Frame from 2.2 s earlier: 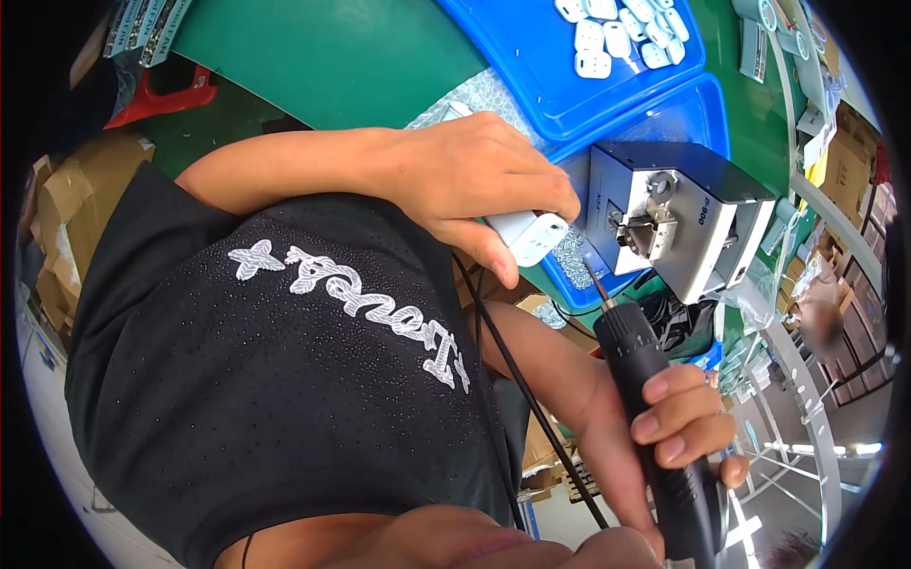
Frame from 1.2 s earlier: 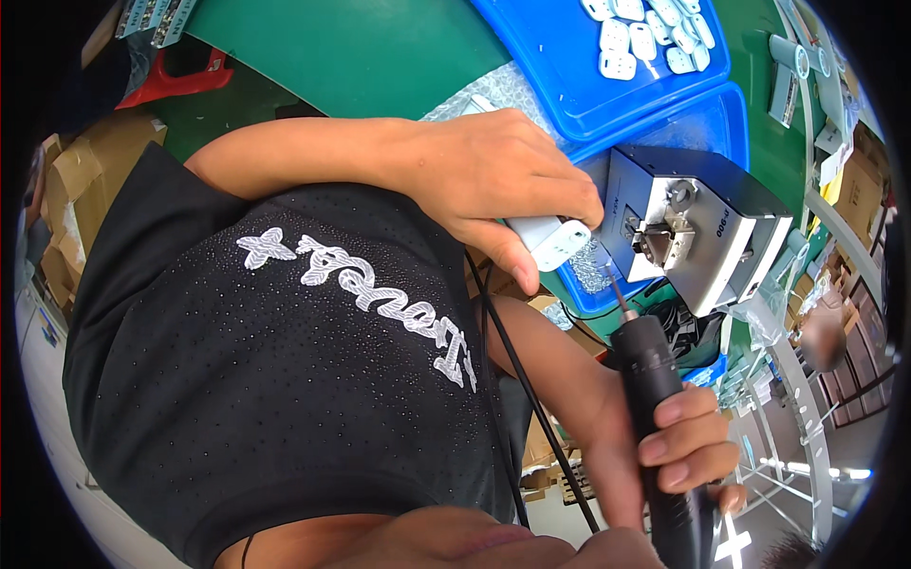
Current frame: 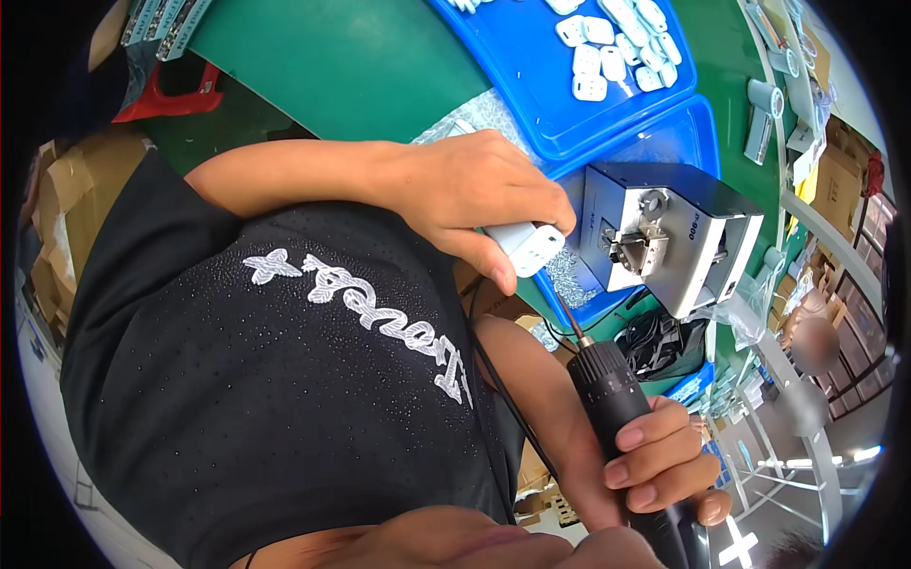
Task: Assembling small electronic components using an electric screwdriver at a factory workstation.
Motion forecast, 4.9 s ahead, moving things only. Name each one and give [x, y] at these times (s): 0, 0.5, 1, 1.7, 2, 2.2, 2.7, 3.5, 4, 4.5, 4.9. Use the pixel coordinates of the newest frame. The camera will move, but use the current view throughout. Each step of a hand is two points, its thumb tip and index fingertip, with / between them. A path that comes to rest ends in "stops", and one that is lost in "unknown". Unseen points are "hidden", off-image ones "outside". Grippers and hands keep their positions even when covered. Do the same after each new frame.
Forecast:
black electric screwdriver: [629, 441] [599, 406] [576, 395] [630, 81] [617, 77] [644, 116] [585, 168] [588, 259] [708, 351] [653, 425] [650, 393]
light blue handheld fan: [510, 225] [523, 244] [513, 235] outside outside [755, 79] stops
light blue handheld fan: hidden hidden hidden hidden hidden hidden [148, 19] [499, 190] [510, 214] [530, 230] [526, 238]
small pale plastic end cap: hidden hidden hidden hidden hidden [590, 103] [514, 147] [532, 207] [538, 241] [560, 251] [557, 258]
left hand: [495, 304]/[552, 228] [499, 310]/[557, 237] [488, 304]/[548, 233] outside unknown
right hand: [671, 562]/[727, 528] [630, 529]/[698, 504] [599, 506]/[634, 492] [593, 106]/[661, 103] [585, 99]/[637, 93] [594, 99]/[650, 98] [519, 148]/[583, 99] [529, 229]/[577, 224] [744, 411]/[740, 333] [674, 538]/[734, 503] [689, 516]/[736, 467]

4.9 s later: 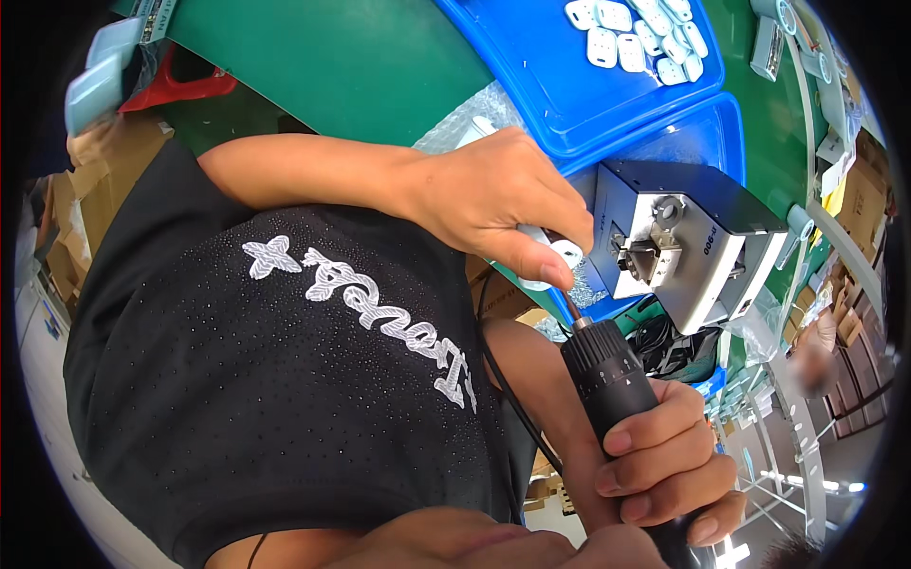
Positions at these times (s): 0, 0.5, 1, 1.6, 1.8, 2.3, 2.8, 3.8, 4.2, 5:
black electric screwdriver: [629, 427] [690, 427] [603, 472] [590, 430] [585, 437] [675, 107] [600, 11] [597, 32] [588, 13] [541, 423]
light blue handheld fan: hidden hidden hidden hidden hidden hidden outside outside [200, 9] [431, 174]
left hand: [547, 305]/[569, 251] [531, 304]/[572, 244] [525, 294]/[572, 238] [514, 303]/[570, 245] [515, 293]/[565, 235] unknown
right hand: [645, 561]/[702, 523] [689, 535]/[749, 445] outside outside/[670, 545] [564, 568]/[667, 542] [644, 102]/[708, 120] [590, 43]/[635, 41] [555, 50]/[612, 41] [566, 44]/[613, 32] [501, 259]/[626, 364]

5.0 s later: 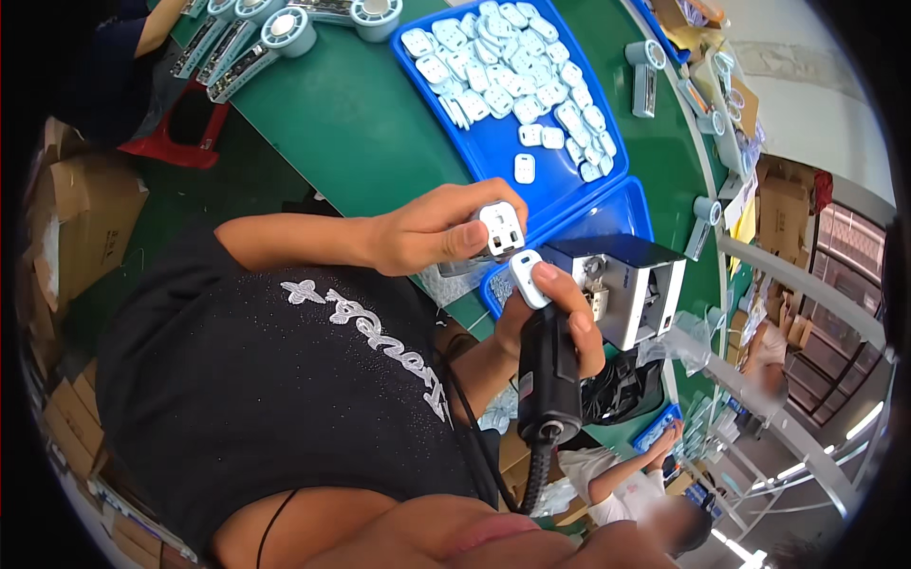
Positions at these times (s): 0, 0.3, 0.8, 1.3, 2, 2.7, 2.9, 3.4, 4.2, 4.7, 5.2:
black electric screwdriver: [548, 373] [518, 375] [561, 334] [566, 356] [567, 349] [626, 418] [586, 435] [566, 377] [618, 412] [575, 362] [579, 375]
light blue handheld fan: [481, 239] [485, 234] [477, 227] [502, 224] [504, 240] [483, 292] [481, 295] [480, 306] [483, 303] [482, 307] [485, 295]
small pale plastic end cap: [531, 279] [516, 283] [552, 273] [559, 281] [530, 258] [495, 315] [498, 315] [499, 319] [504, 319] [500, 321] [497, 305]
left hand: [479, 239]/[515, 229] [505, 285]/[524, 231] [519, 294]/[524, 211] [522, 302]/[532, 216] [532, 269]/[538, 239] [506, 294]/[497, 304] [499, 290]/[493, 300] [503, 300]/[493, 306] [516, 297]/[492, 303] [507, 298]/[497, 304] [500, 328]/[521, 284]
right hand: [509, 287]/[585, 319] [501, 297]/[565, 330] [548, 275]/[607, 292] [548, 279]/[614, 311] [512, 321]/[598, 295] [647, 515]/[685, 414] [656, 540]/[696, 479] [671, 434]/[660, 408] [643, 511]/[688, 422] [655, 445]/[669, 397] [633, 521]/[670, 422]

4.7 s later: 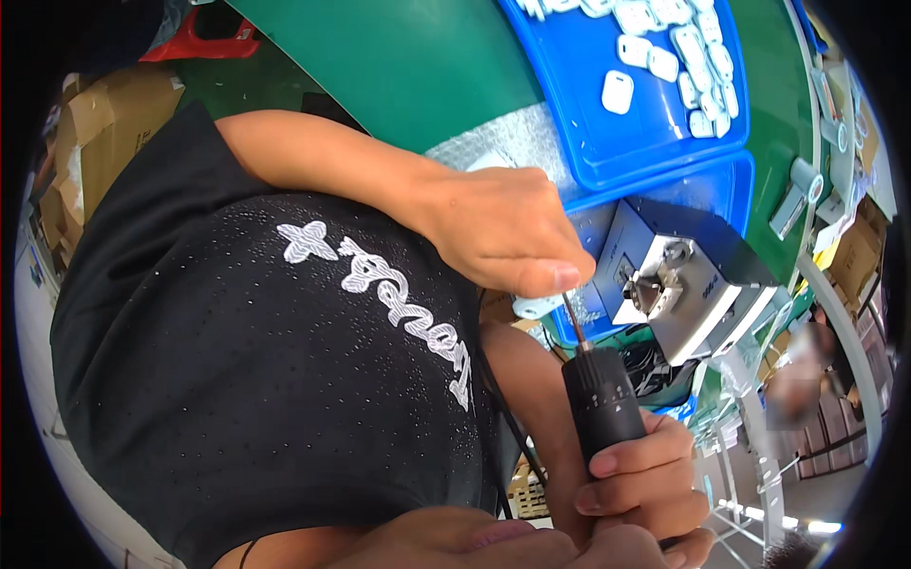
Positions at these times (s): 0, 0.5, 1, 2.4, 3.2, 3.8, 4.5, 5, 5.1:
black electric screwdriver: [612, 434] [612, 428] [654, 103] [620, 315] [702, 396] [630, 448] [666, 449] [603, 474] [607, 469]
light blue handheld fan: [524, 267] [536, 257] hidden [799, 119] stops
light blue handheld fan: hidden hidden hidden [429, 163] [544, 253] [554, 263] [559, 268] stops
small pale plastic end cap: [616, 92] [616, 92] [616, 92] [542, 320] [559, 282] [577, 291] [584, 300] stops
left hand: [558, 277]/[544, 272] [535, 321]/[583, 263] unknown
right hand: outside/[682, 558] outside/[668, 561] [605, 97]/[678, 115] [571, 314]/[674, 207] [725, 464]/[748, 393] outside/[691, 554] [649, 562]/[721, 499] outside outside

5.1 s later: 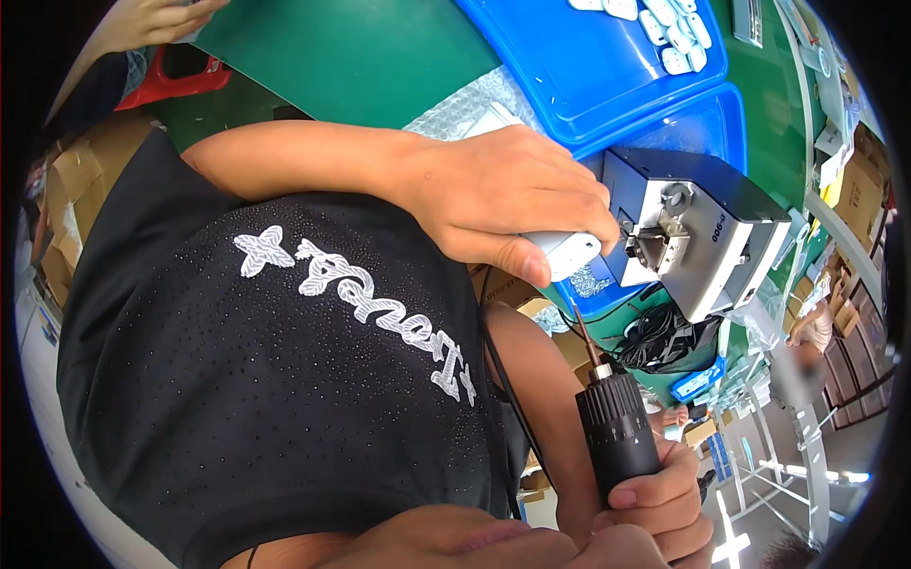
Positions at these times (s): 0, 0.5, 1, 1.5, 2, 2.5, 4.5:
black electric screwdriver: [623, 455] [610, 423] [598, 461] [713, 90] outside [621, 95] hidden
light blue handheld fan: [547, 235] [556, 232] [555, 219] outside [769, 50] stops
light blue handheld fan: hidden hidden hidden hidden outside [188, 22] [538, 240]
small pale plastic end cap: hidden [620, 2] [620, 2] [620, 2] [589, 22] [530, 68] [565, 267]
left hand: [537, 298]/[596, 242] [540, 302]/[599, 248] [534, 299]/[593, 238] outside unknown
right hand: outside [662, 558]/[681, 528] outside/[660, 547] [652, 44]/[715, 76] outside/[664, 3] [508, 36]/outside unknown

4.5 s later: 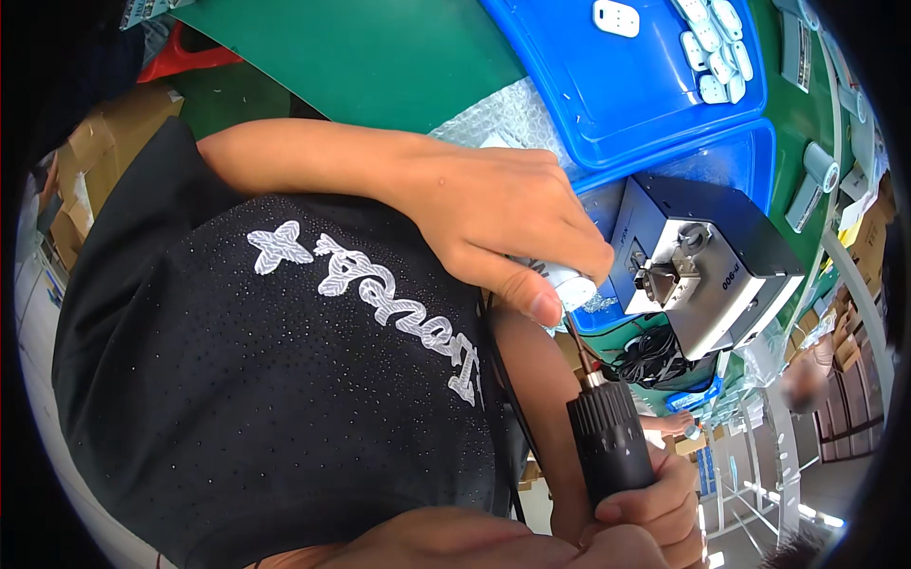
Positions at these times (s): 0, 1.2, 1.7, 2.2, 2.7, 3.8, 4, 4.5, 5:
black electric screwdriver: hidden [709, 415] [631, 483] [641, 447] [682, 475] [736, 127] [715, 147] [614, 257] [715, 414]
light blue handheld fan: [548, 267] [536, 271] [548, 266] [549, 264] [511, 157] hidden hidden hidden hidden
light blue handheld fan: hidden hidden hidden hidden hidden outside outside [472, 206] [517, 244]
small pale plastic end cap: [616, 18] [616, 18] [616, 18] [616, 18] [616, 18] [652, 37] [569, 43] [466, 230] [542, 309]
left hand: [534, 330]/[565, 275] [526, 335]/[566, 277] [530, 331]/[571, 272] [532, 338]/[572, 279] [565, 232]/[623, 223] unknown

